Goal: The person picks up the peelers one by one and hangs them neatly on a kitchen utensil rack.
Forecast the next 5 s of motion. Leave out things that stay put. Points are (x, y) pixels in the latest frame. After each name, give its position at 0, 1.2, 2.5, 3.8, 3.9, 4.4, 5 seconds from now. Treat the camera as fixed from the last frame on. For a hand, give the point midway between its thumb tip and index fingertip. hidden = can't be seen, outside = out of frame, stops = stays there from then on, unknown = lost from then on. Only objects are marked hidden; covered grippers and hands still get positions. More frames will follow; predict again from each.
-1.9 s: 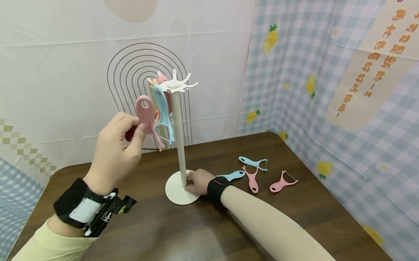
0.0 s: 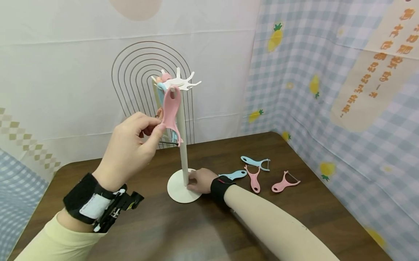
pink peeler: (253, 178) (253, 178) (253, 178) (242, 181) (242, 180) (237, 168) (218, 130)
left hand: (165, 128) (169, 163) (193, 183) stops
right hand: (189, 184) (247, 164) (254, 179) (251, 179) (252, 179) (244, 167) (224, 136)

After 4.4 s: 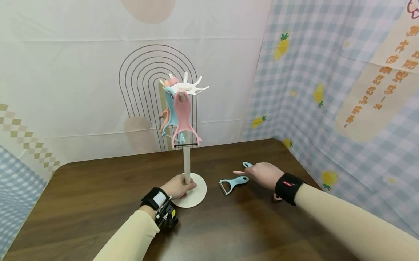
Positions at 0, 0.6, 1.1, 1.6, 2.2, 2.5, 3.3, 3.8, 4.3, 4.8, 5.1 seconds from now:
pink peeler: (242, 173) (225, 135) (217, 98) (195, 74) (187, 76) (184, 79) (191, 104) stops
right hand: (247, 173) (229, 141) (217, 104) (197, 87) (193, 89) (189, 95) (202, 99) (224, 131) (241, 156) (252, 167) (254, 169)

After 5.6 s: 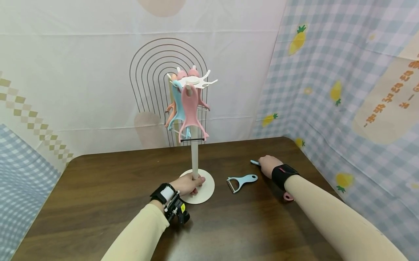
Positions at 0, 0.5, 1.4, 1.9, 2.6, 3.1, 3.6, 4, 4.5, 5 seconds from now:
light blue peeler: (257, 163) (260, 154) (223, 85) (217, 80) (215, 81) (207, 89) (205, 91) (205, 99) stops
right hand: (262, 166) (263, 157) (225, 89) (218, 86) (216, 88) (210, 97) (207, 97) (214, 100) (236, 145) (248, 173)

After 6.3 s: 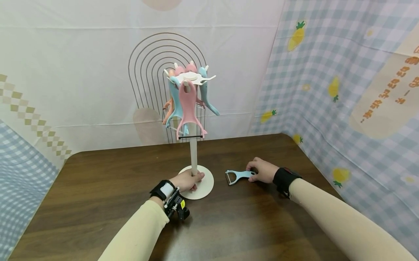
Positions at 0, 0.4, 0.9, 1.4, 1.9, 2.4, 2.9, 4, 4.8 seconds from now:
light blue peeler: (240, 175) (239, 171) (239, 164) (242, 158) (246, 126) (227, 87) (220, 77) (211, 90) (210, 101)
right hand: (250, 175) (248, 171) (246, 161) (247, 149) (246, 118) (228, 88) (220, 79) (217, 82) (259, 133)

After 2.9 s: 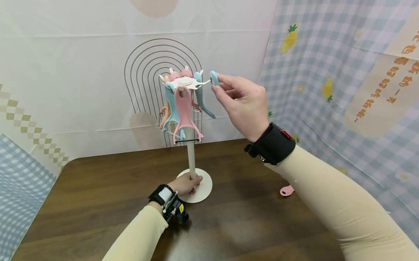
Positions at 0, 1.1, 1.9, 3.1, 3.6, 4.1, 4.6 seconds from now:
light blue peeler: (215, 80) (207, 94) (206, 104) stops
pink peeler: (287, 191) (287, 191) (287, 191) (287, 191) (282, 188) (280, 187) (276, 184)
right hand: (214, 83) (212, 85) (255, 135) (290, 184) (291, 185) (289, 187) (285, 187)

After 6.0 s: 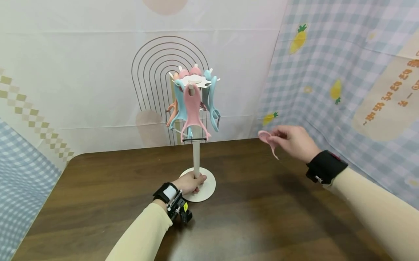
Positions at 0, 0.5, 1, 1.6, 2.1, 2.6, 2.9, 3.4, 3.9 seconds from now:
pink peeler: (271, 141) (249, 102) (227, 100) (221, 104) (214, 109) (208, 109) (207, 109) (207, 109) (203, 106)
right hand: (271, 139) (251, 99) (230, 95) (222, 99) (214, 105) (212, 107) (212, 107) (212, 108) (207, 106)

